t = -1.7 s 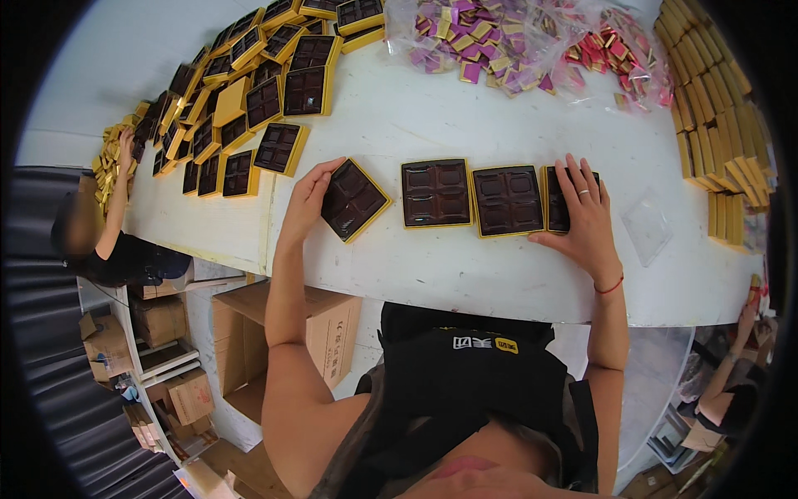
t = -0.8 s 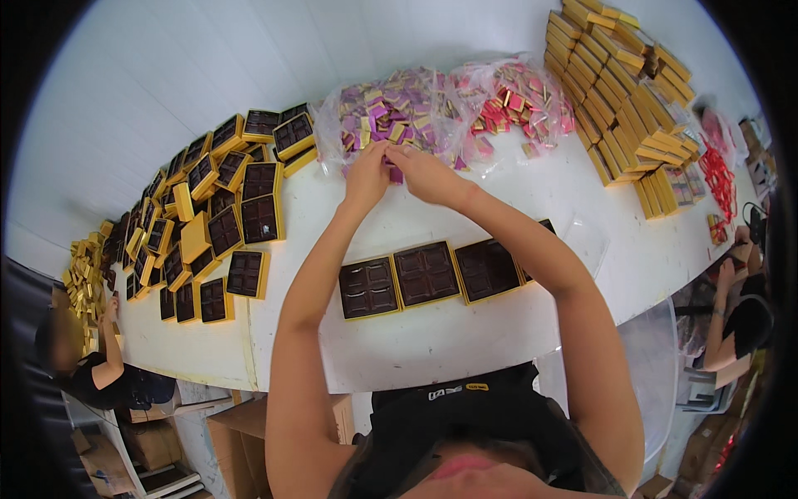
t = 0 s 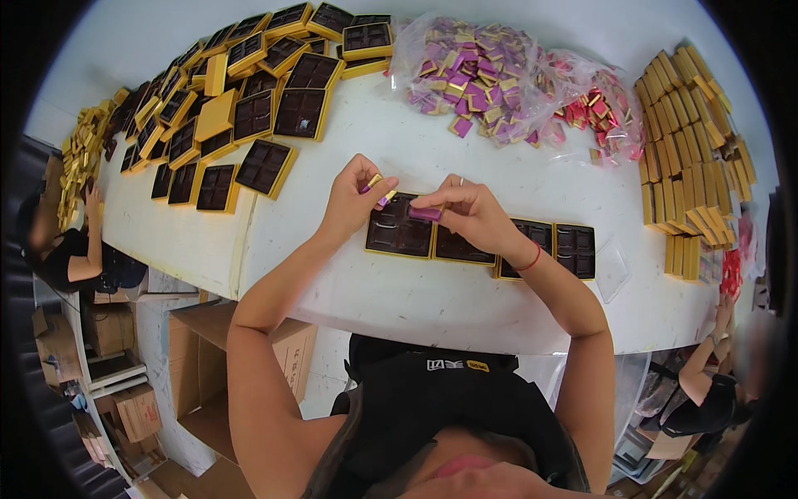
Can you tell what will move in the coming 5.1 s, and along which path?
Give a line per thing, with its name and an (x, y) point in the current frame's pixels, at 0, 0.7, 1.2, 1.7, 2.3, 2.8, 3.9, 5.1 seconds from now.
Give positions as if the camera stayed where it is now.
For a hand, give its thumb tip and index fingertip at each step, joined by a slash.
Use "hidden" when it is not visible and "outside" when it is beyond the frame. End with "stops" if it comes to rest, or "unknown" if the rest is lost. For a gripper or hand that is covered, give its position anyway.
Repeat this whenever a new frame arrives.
purple and gold chocolate: (380, 191) (388, 210) stops
purple and gold chocolate: (425, 212) (414, 240) stops
purple and gold chocolate: hidden hidden hidden hidden (456, 151) (457, 209) (462, 217) (456, 218)
purple and gold chocolate: hidden hidden hidden hidden hidden (473, 126) (480, 246) (483, 249)
left hand: (397, 179)/(388, 171) (384, 224)/(385, 192) (435, 199)/(438, 183) (466, 109)/(469, 97) (449, 149)/(459, 134) (453, 202)/(468, 196) (448, 255)/(462, 217) (430, 137)/(425, 126)
right hand: (433, 215)/(414, 200) (429, 241)/(430, 238) (512, 173)/(510, 164) (486, 120)/(488, 108) (481, 126)/(488, 122) (465, 134)/(472, 127) (476, 270)/(474, 242) (462, 129)/(459, 123)

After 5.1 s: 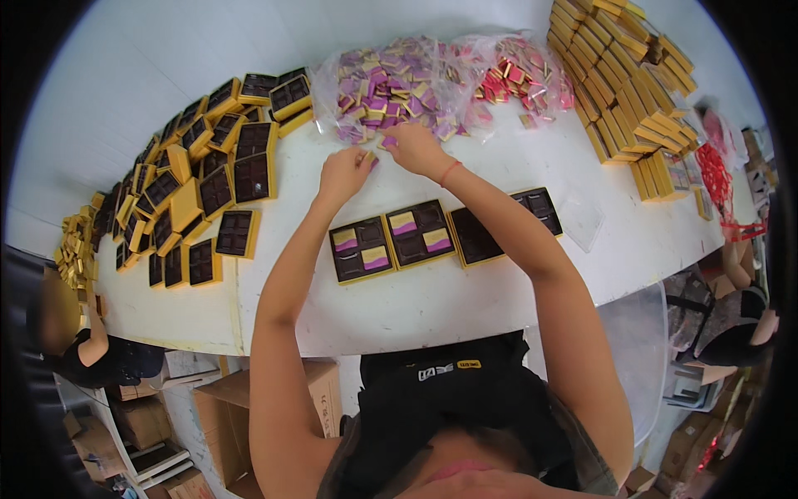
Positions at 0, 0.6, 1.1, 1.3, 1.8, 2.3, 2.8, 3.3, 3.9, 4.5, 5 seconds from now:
purple and gold chocolate: (369, 160) (399, 193) (467, 220) (467, 224) (466, 234) stops
purple and gold chocolate: (389, 141) (439, 163) (496, 239) (493, 243) (495, 249) (497, 256) stops
purple and gold chocolate: hidden hidden hidden hidden hidden (374, 123) (495, 185) (521, 212) (528, 205) (520, 212) (520, 212)
purple and gold chocolate: hidden hidden hidden hidden hidden (395, 103) (535, 184) (549, 221) (543, 227) (547, 232) (547, 232)
left hand: (369, 163)/(362, 155) (394, 191)/(403, 180) (459, 220)/(469, 207) (458, 235)/(474, 212) (409, 154)/(404, 136) (365, 124)/(368, 123) (487, 184)/(490, 167) (508, 206)/(523, 200) (516, 216)/(532, 190) (515, 197)/(518, 173) (490, 106)/(484, 93)
right hand: (392, 146)/(388, 141) (446, 159)/(438, 152) (507, 239)/(502, 230) (501, 246)/(496, 234) (462, 226)/(459, 211) (396, 114)/(398, 115) (537, 186)/(531, 167) (551, 222)/(543, 214) (541, 245)/(541, 225) (548, 226)/(553, 198) (517, 97)/(518, 91)

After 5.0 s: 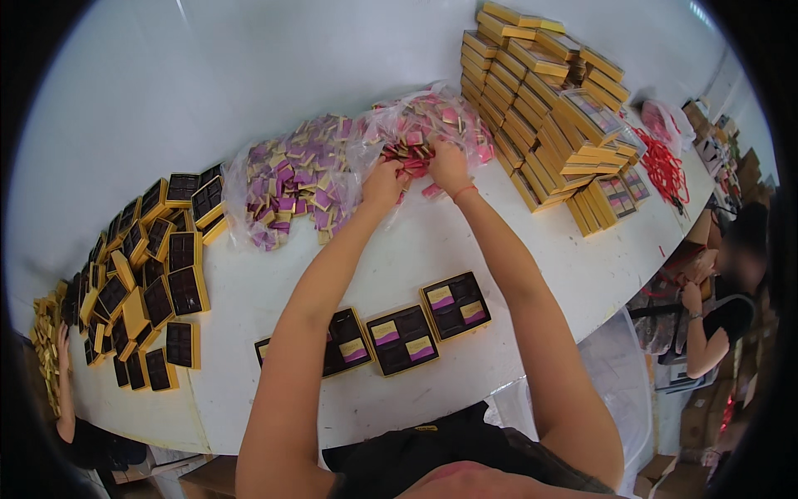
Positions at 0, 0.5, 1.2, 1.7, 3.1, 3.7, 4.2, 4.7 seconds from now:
pink and gold chocolate: hidden (413, 192) (274, 364) (282, 372) (278, 378) stops
pink and gold chocolate: hidden hidden (305, 302) (292, 344) stops
pink and gold chocolate: hidden hidden hidden hidden (384, 229) (324, 354) (328, 356) (332, 358)
pink and gold chocolate: hidden hidden hidden hidden (421, 288) (332, 327) (346, 325) (349, 326)
left hand: (405, 177)/(398, 163) (407, 195)/(401, 184) (273, 367)/(273, 355) (277, 374)/(276, 359) (383, 229)/(381, 221) (324, 355)/(323, 348) (336, 375)/(343, 357) (346, 361)/(345, 345)
right hand: (434, 159)/(434, 152) (420, 187)/(414, 175) (318, 291)/(312, 285) (301, 333)/(296, 332) (436, 287)/(440, 286) (356, 320)/(346, 323) (359, 326)/(347, 321) (378, 284)/(368, 268)

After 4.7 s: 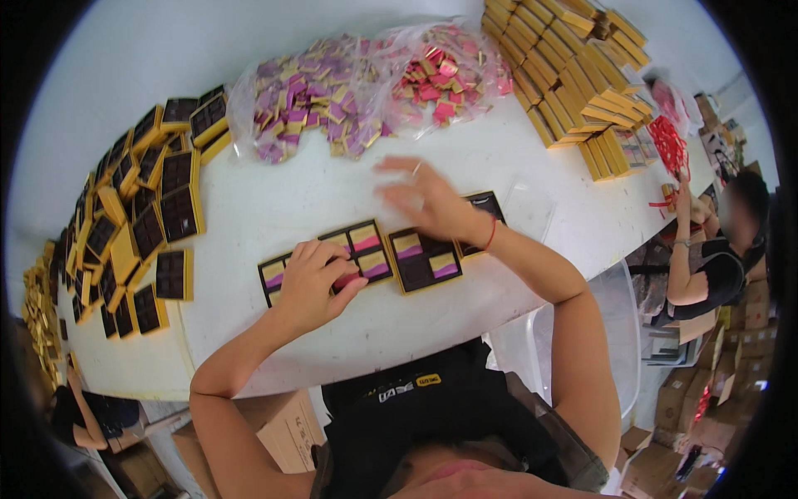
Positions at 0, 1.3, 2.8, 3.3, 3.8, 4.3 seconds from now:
pink and gold chocolate: hidden (457, 239) (440, 239) stops
pink and gold chocolate: hidden hidden hidden hidden (492, 164) (513, 211)
left hand: (359, 279)/(359, 261) (405, 272)/(400, 265) (427, 165)/(428, 153) (417, 106)/(414, 97) (431, 106)/(428, 97) (452, 168)/(450, 158)
right hand: (396, 197)/(386, 179) (461, 241)/(448, 222) (450, 131)/(440, 120) (437, 98)/(434, 88) (498, 173)/(492, 159) (521, 210)/(518, 196)

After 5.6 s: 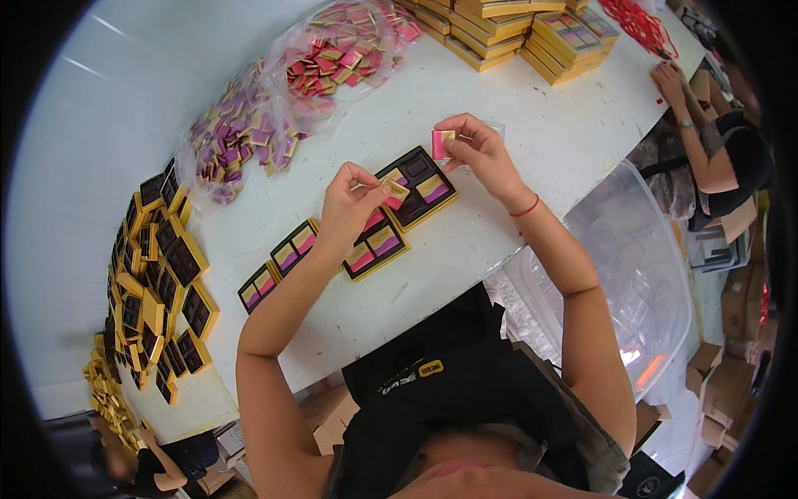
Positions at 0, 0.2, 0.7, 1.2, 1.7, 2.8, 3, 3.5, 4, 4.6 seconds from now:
clear plastic lid: (484, 143) (484, 143) (484, 143) (484, 143) (474, 146) (422, 198) (432, 205) (447, 202) (437, 200) (440, 205)
pink and gold chocolate: (443, 143) (431, 150) (414, 169) (416, 172) (430, 182) stops
pink and gold chocolate: (394, 193) (395, 192) (409, 204) (415, 207) (420, 223) stops
left hand: (383, 188)/(381, 166) (390, 191)/(385, 184) (410, 220)/(406, 194) (408, 232)/(411, 199) (404, 255)/(389, 196) (425, 248)/(394, 176) (415, 255)/(397, 185) (426, 248)/(412, 182) (413, 239)/(407, 171) (426, 246)/(422, 175)
right hand: (445, 142)/(436, 134) (436, 154)/(423, 137) (427, 166)/(400, 163) (427, 174)/(411, 166) (470, 195)/(454, 128) (424, 169)/(416, 163) (581, 170)/(574, 162) (601, 325)/(600, 339) (591, 356)/(592, 381) (585, 346)/(603, 359)

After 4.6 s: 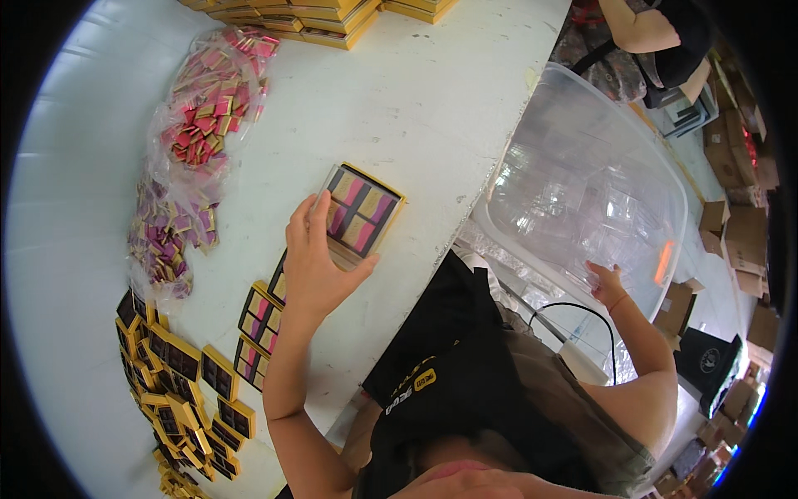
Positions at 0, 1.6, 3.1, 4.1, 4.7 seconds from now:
gold box with brown tray: (261, 318) (261, 318) (261, 318) (269, 312) (267, 301)
gold box with brown tray: (363, 213) (389, 183) (367, 209) stops
clear plastic lid: (355, 218) (387, 181) (370, 200) stops
clear plastic lid: hidden hidden (250, 168) (268, 309) (267, 299)
clear plastic lid: hidden (269, 159) hidden (261, 182) (261, 182)
pink and gold chocolate: (272, 338) (272, 338) (272, 338) (274, 327) (272, 317)
left hand: (369, 257)/(329, 192) (425, 225)/(401, 175) (298, 340)/(226, 319) (300, 355)/(235, 330) (289, 374)/(231, 345)
right hand: (588, 264)/(611, 267) (281, 120)/(264, 77) (282, 202)/(230, 160) (302, 319)/(237, 305) (304, 310)/(238, 296)

